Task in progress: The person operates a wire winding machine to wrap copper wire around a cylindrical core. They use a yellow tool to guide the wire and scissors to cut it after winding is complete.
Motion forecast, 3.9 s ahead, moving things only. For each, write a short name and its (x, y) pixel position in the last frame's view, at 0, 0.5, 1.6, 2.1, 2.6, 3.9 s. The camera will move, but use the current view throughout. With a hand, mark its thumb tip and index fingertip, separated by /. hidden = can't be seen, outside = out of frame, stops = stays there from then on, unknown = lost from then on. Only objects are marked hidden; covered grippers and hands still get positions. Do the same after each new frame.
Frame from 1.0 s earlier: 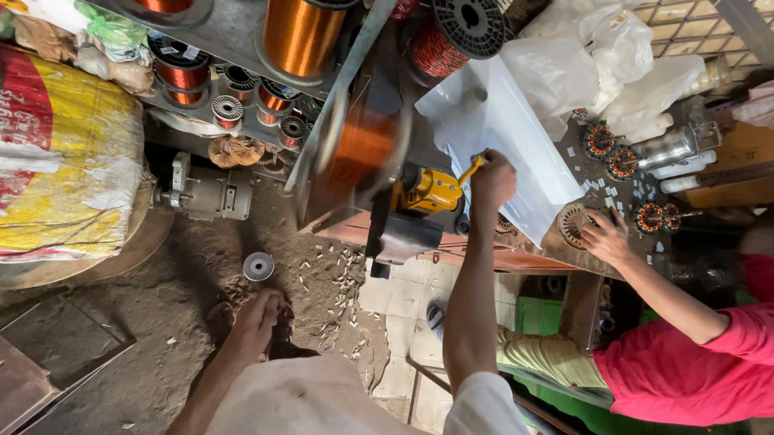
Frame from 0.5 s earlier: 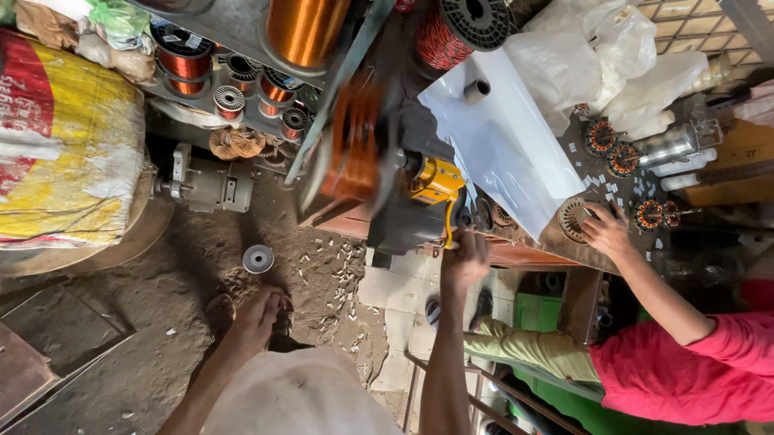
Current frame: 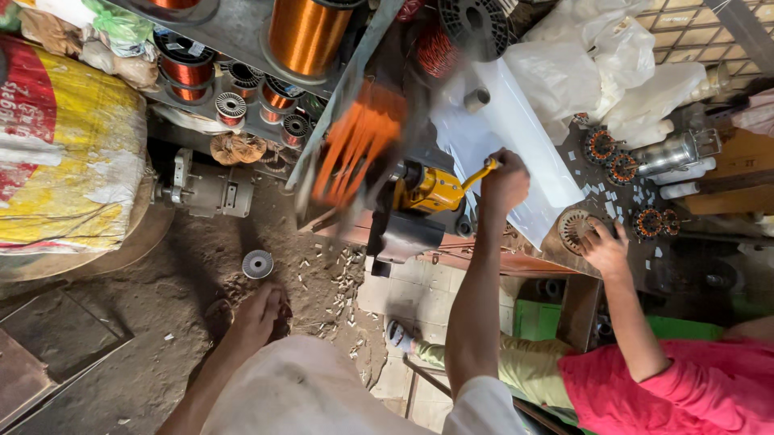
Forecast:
yellow crank handle of winding machine: (481, 173) (451, 218) (448, 206) (487, 175) (444, 201) (472, 161)
winding form with copper wire coil: (359, 143) (356, 145) (365, 116) (346, 148) (345, 155) (345, 144)
right hand: (494, 157)/(492, 160) (454, 227)/(452, 229) (457, 222)/(452, 222) (512, 151)/(508, 161) (448, 210)/(445, 207) (479, 159)/(485, 156)

